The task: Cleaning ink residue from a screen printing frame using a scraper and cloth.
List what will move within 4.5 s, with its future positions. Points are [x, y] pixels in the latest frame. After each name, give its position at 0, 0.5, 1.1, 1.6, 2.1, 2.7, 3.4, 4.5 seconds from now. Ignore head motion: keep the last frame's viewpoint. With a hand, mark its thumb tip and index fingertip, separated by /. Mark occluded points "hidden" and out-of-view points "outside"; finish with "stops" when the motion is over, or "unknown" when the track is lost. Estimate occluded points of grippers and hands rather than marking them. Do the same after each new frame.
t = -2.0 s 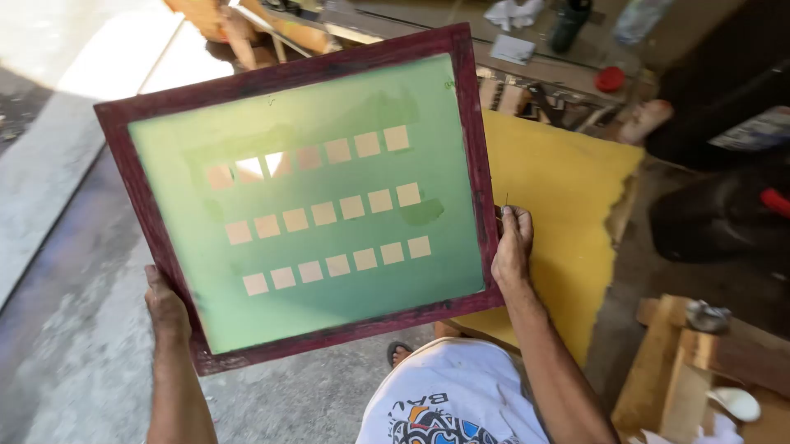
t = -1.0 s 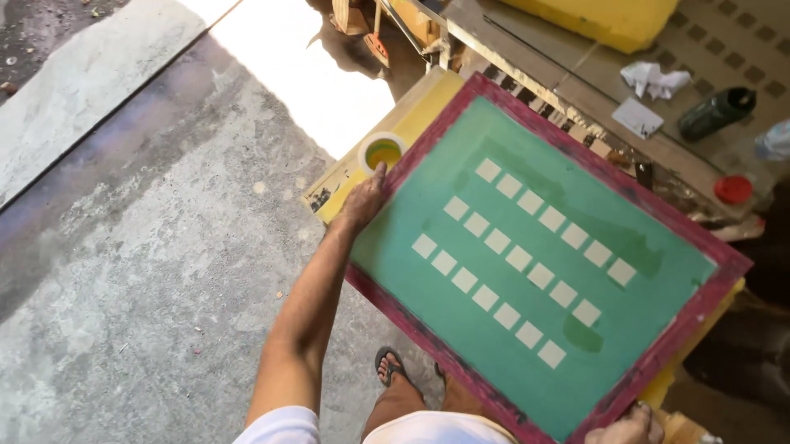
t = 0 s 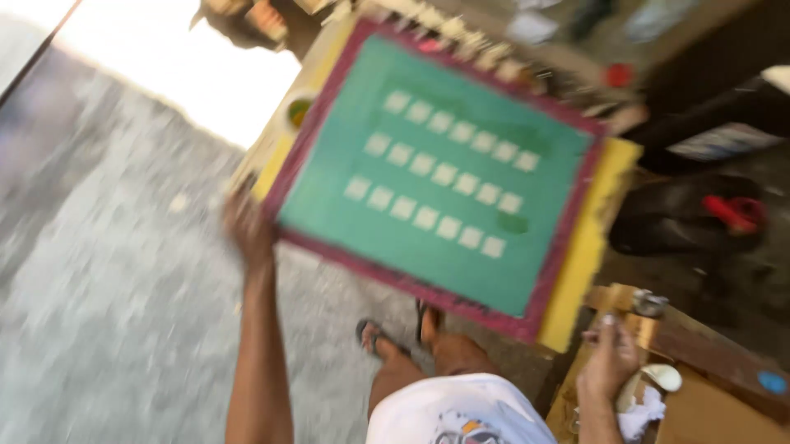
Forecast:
dark green open jar: [590, 17] [590, 17] [574, 21] [589, 83] [554, 146] [543, 155] [542, 201] [611, 161]
thin green-coated stick: hidden hidden hidden [653, 70] [616, 116] [593, 134] [603, 130] [645, 132]
left hand: [247, 214]/[249, 198] [439, 260]/[438, 246] [599, 35]/[575, 6] [604, 80]/[623, 33] [575, 159]/[583, 116] [573, 161]/[564, 127] [577, 206]/[559, 180] [652, 154]/[628, 132]
right hand: [606, 321]/[603, 320] [608, 80]/[608, 74] outside [658, 69]/[664, 60] [657, 109]/[651, 108] [626, 123]/[623, 128] [642, 133]/[640, 129] [587, 49]/[578, 50]

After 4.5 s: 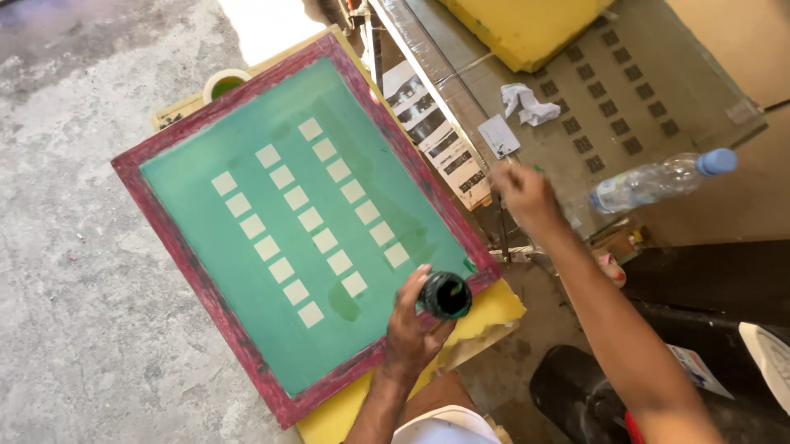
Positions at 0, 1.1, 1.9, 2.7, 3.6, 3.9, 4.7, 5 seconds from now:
dark green open jar: [443, 296] [237, 414] [220, 435] [162, 416] [150, 416] [152, 421] [134, 406] [146, 417]
small white scraper card: [499, 136] [474, 256] [464, 234] [402, 296] [452, 253] [458, 250] [255, 416] [250, 419]
left hand: [456, 317]/[425, 278] [273, 400]/[214, 418] [257, 415]/outside [207, 399]/[145, 416] [197, 400]/[135, 418] [201, 401]/[139, 418] [182, 398]/[108, 400] [188, 414]/[121, 408]
right hand: [495, 181]/[495, 177] [495, 256]/[478, 252] [483, 228]/[465, 230] [421, 306]/[410, 288] [476, 255]/[459, 247] [472, 257]/[461, 244] [283, 413]/[272, 396] [263, 433]/[259, 412]

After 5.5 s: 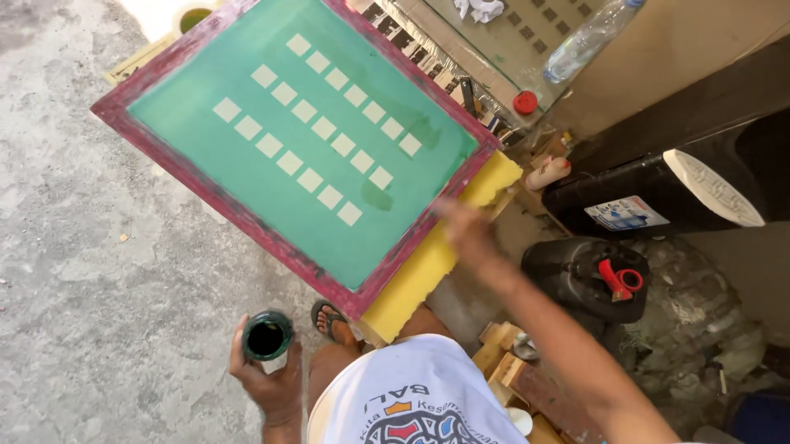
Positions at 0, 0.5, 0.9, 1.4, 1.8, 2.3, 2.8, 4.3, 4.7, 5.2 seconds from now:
dark green open jar: [268, 339] [290, 342] [281, 333] [280, 317] [287, 308] [301, 306] [290, 308] [224, 371] [219, 370] [218, 375]
thin green-coated stick: hidden hidden hidden hidden hidden [328, 311] [354, 295] [228, 361] [222, 358] [219, 362]
small white scraper card: [438, 207] [470, 133] [422, 212] [390, 266] [351, 272] [351, 272] [351, 272] [386, 268] [309, 302] [327, 305]
left hand: [301, 337]/[242, 334] [319, 331]/[266, 341] [307, 323]/[251, 335] [301, 323]/[252, 311] [302, 325]/[268, 300] [303, 322]/[288, 297] [294, 328]/[271, 300] [256, 367]/[197, 368] [252, 363]/[190, 371] [251, 365]/[189, 377]
right hand: [449, 222]/[434, 204] [484, 135]/[467, 131] [436, 222]/[421, 209] [395, 262]/[400, 236] [314, 305]/[309, 294] [339, 310]/[334, 301] [388, 295]/[387, 291] [392, 271]/[406, 240] [344, 293]/[328, 290] [362, 294]/[339, 295]

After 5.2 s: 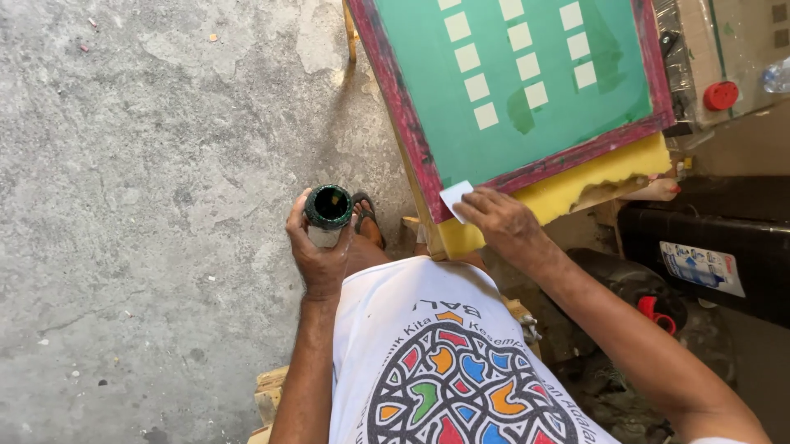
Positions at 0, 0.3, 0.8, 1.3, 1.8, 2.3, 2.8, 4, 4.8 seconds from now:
dark green open jar: [327, 210] [332, 209] [344, 204] [367, 203] [384, 219] [355, 224] [227, 217] hidden outside
thin green-coated stick: [333, 199] [339, 199] [350, 196] [373, 191] [385, 208] [360, 213] [235, 207] hidden hidden
small white scraper card: [458, 200] [460, 191] [484, 204] [497, 211] [679, 115] [505, 194] [433, 224] outside outside
left hand: [355, 217]/[306, 197] [358, 217]/[313, 194] [369, 217]/[326, 188] [391, 217]/[354, 187] [408, 224]/[366, 212] [381, 227]/[333, 211] [257, 226]/[200, 200] unknown
right hand: [483, 208]/[462, 198] [485, 208]/[465, 197] [486, 224]/[474, 207] [481, 238]/[479, 218] [662, 137]/[663, 118] [502, 213]/[497, 202] [449, 239]/[447, 221] outside outside

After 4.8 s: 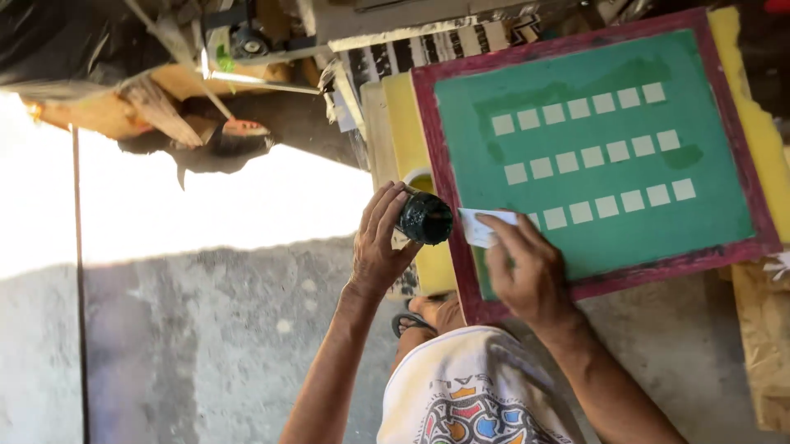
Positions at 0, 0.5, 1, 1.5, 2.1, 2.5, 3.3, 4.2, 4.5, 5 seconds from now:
dark green open jar: [421, 217] [392, 202] [391, 166] [378, 120] [419, 68] [416, 71] [385, 47] [390, 51] [393, 48] [388, 56]
thin green-coated stick: hidden hidden hidden [425, 164] [452, 148] [419, 39] [396, 51] [401, 54] [404, 52] [395, 61]
small white scraper card: [486, 227] [440, 200] [421, 174] [428, 198] [438, 177] [435, 49] [452, 100] [465, 114] stops
left hand: [421, 235]/[403, 192] [380, 218]/[383, 175] [377, 183]/[389, 140] [379, 132]/[379, 84] [407, 85]/[421, 37] [401, 94]/[424, 44] [384, 70]/[388, 25] [389, 76]/[393, 29] [392, 75]/[397, 29] [388, 83]/[389, 34]
right hand: [492, 239]/[485, 216] [420, 208]/[429, 200] [408, 186]/[414, 177] [447, 184]/[450, 190] [453, 172]/[460, 179] [418, 54]/[432, 41] [455, 121]/[454, 94] [462, 137]/[464, 113] [472, 139]/[471, 119] [460, 140]/[458, 117]

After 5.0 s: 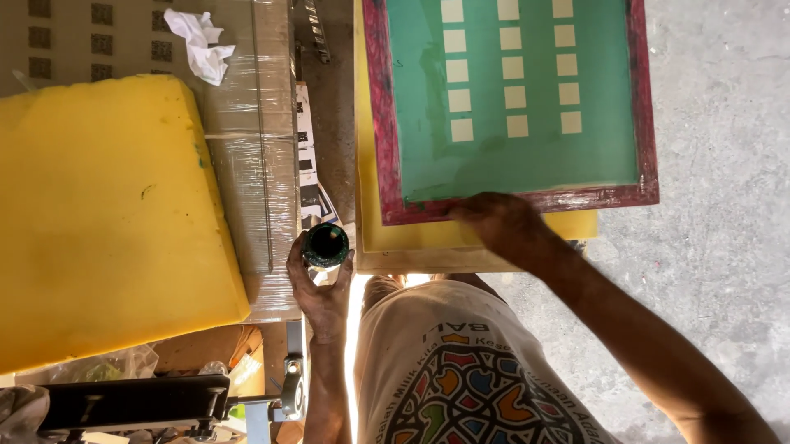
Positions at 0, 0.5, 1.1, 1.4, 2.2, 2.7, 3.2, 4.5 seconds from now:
dark green open jar: [325, 247] [333, 244] [343, 290] [374, 320] [592, 275] [572, 256] [494, 234] [511, 237]
thin green-coated stick: [333, 241] [341, 233] [348, 276] [377, 302] [605, 268] [619, 242] [571, 226] [609, 231]
small white scraper card: [443, 200] [442, 201] [473, 202] [533, 211] [704, 238] [638, 228] [623, 218] [641, 242]
left hand: [351, 256]/[303, 237] [359, 251]/[311, 235] [372, 293]/[318, 289] [403, 317]/[350, 322] [580, 295]/[589, 267] [559, 274]/[574, 238] [486, 254]/[489, 213] [502, 261]/[508, 218]
right hand: [474, 216]/[449, 208] [471, 216]/[450, 203] [510, 214]/[487, 212] [567, 226]/[541, 226] [721, 235]/[707, 221] [631, 246]/[630, 235] [612, 222]/[608, 214] [643, 265]/[642, 251]

